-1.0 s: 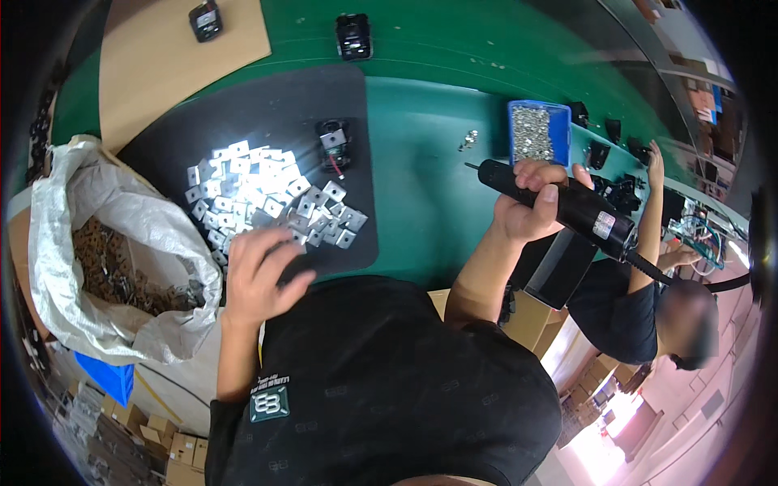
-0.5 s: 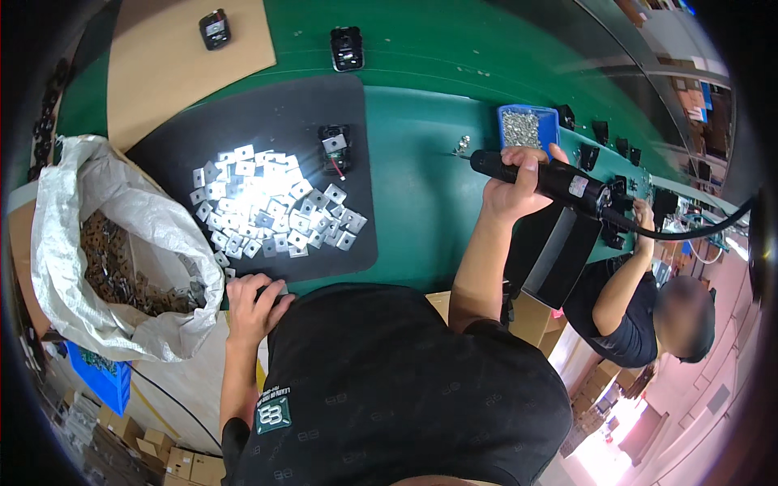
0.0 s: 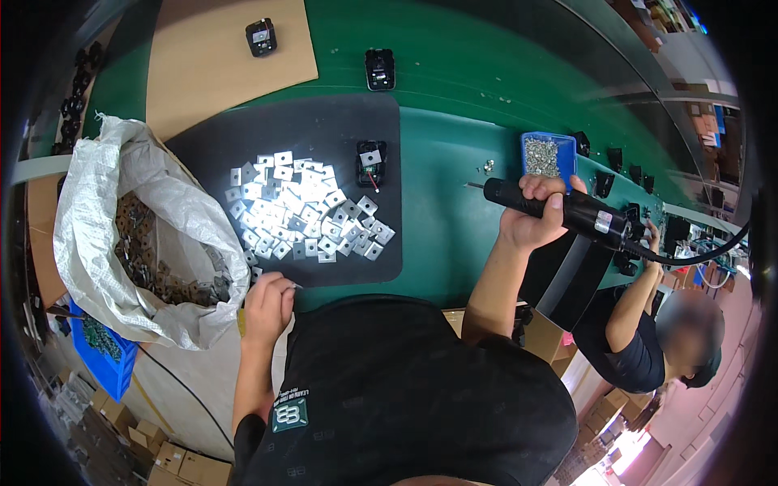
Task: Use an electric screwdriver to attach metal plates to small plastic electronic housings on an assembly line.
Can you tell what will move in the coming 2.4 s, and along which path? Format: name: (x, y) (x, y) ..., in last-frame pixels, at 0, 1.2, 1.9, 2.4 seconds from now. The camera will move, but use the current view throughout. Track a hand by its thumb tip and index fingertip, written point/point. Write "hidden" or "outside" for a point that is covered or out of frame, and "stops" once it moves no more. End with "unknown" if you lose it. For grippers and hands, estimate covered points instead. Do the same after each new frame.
black electric screwdriver: (559, 209) (569, 240) (555, 235) (543, 230)
square metal plate with a hole: (295, 287) (335, 144) stops
left hand: (291, 288)/(290, 282) (443, 214)/(448, 200) (414, 228)/(437, 204) (412, 232)/(422, 212)
right hand: (556, 197)/(578, 176) (572, 245)/(590, 206) (569, 258)/(580, 203) (560, 251)/(568, 195)

